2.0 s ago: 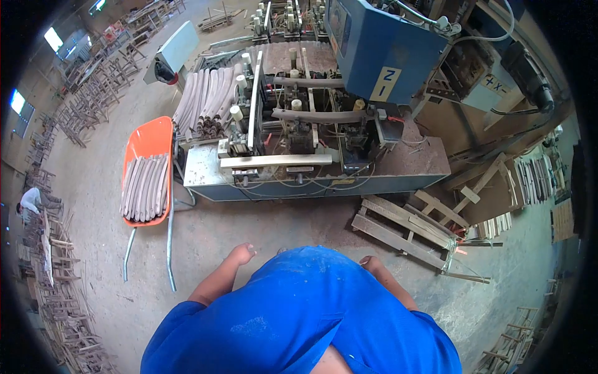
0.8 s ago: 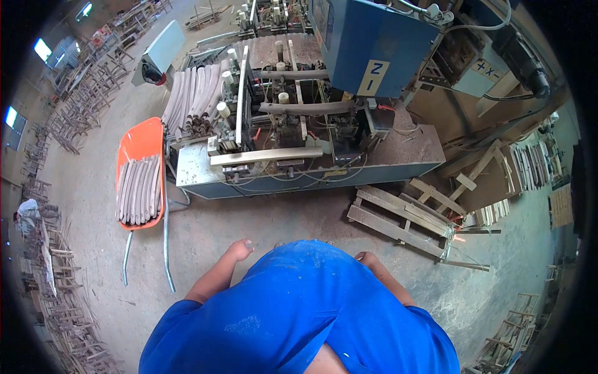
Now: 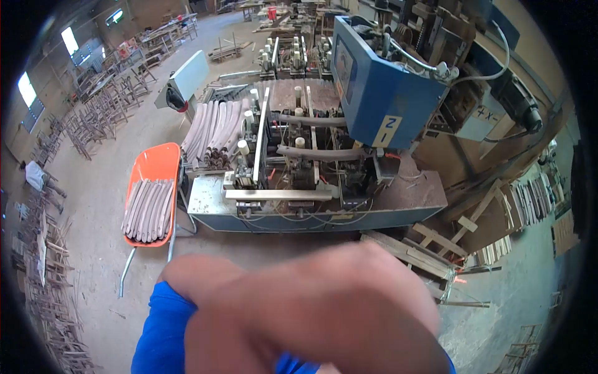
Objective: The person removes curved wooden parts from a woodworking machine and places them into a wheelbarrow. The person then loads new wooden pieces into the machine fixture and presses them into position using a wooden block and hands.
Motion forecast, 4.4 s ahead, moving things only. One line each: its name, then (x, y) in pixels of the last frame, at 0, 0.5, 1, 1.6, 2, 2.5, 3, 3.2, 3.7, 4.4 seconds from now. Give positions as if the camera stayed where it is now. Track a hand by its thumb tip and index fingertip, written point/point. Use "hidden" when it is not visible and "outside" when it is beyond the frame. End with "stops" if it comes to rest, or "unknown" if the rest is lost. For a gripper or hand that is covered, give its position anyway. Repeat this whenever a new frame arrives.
left hand: outside/(388, 363) outside outside outside outside outside (299, 372)/outside outside outside (311, 312)/(344, 318)
right hand: (356, 291)/(358, 287) (355, 301)/(357, 298) (355, 293)/(357, 291) (354, 297)/(358, 296) (351, 297)/(353, 294) (356, 297)/(359, 297) (354, 300)/(358, 298) stops

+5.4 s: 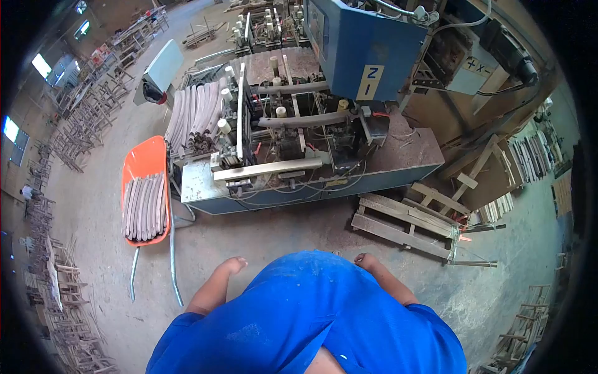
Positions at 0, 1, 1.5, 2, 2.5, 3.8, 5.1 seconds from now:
left hand: (249, 264)/(246, 261) (255, 262)/(251, 258) (259, 265)/(256, 260) (262, 261)/(258, 256) (264, 260)/(260, 255) (262, 262)/(259, 258) (260, 265)/(255, 261)
right hand: (353, 266)/(355, 262) (355, 271)/(357, 269) (369, 299)/(365, 296) (362, 292)/(361, 291) (365, 291)/(365, 290) (368, 267)/(368, 267) (360, 280)/(355, 278)

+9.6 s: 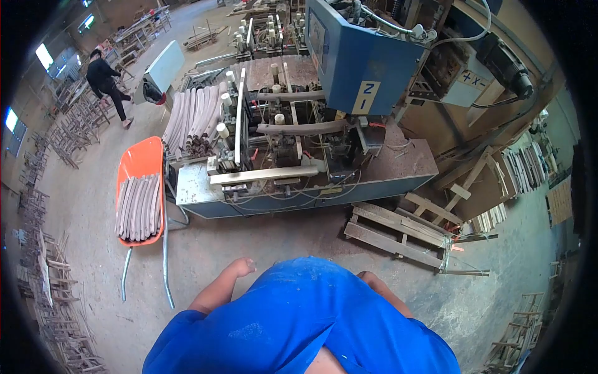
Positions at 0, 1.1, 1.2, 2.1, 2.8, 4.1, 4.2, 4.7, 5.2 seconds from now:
right hand: (353, 281)/(354, 283) (354, 282)/(354, 285) (354, 282)/(354, 285) (351, 279)/(351, 282) (351, 279)/(352, 275) (351, 278)/(349, 275) (350, 278)/(349, 275) (352, 269)/(351, 264) (356, 280)/(354, 279)

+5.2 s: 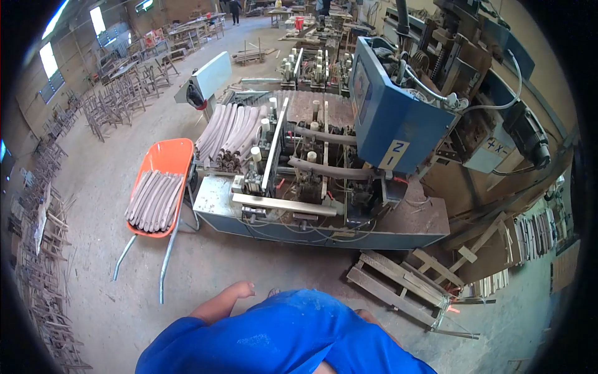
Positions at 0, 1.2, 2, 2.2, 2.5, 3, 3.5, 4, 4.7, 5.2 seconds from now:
curved wooden part: (333, 172) (333, 172) (333, 172) (333, 172) (333, 172) (333, 172) (333, 172) (336, 174) (339, 137) (335, 136)
left hand: (256, 296)/(253, 287) (257, 297)/(255, 287) (257, 293)/(255, 284) (255, 292)/(253, 283) (254, 291)/(251, 282) (241, 286)/(239, 278) (281, 241)/(277, 234) (346, 179)/(349, 164) (347, 141)/(352, 133) (342, 135)/(344, 130)
right hand: (349, 322)/(347, 320) (346, 324)/(342, 320) (344, 323)/(342, 319) (344, 322)/(339, 317) (345, 317)/(344, 314) (332, 314)/(333, 310) (325, 317)/(326, 316) (333, 295)/(334, 297) (344, 269)/(344, 270) (347, 227)/(346, 229)

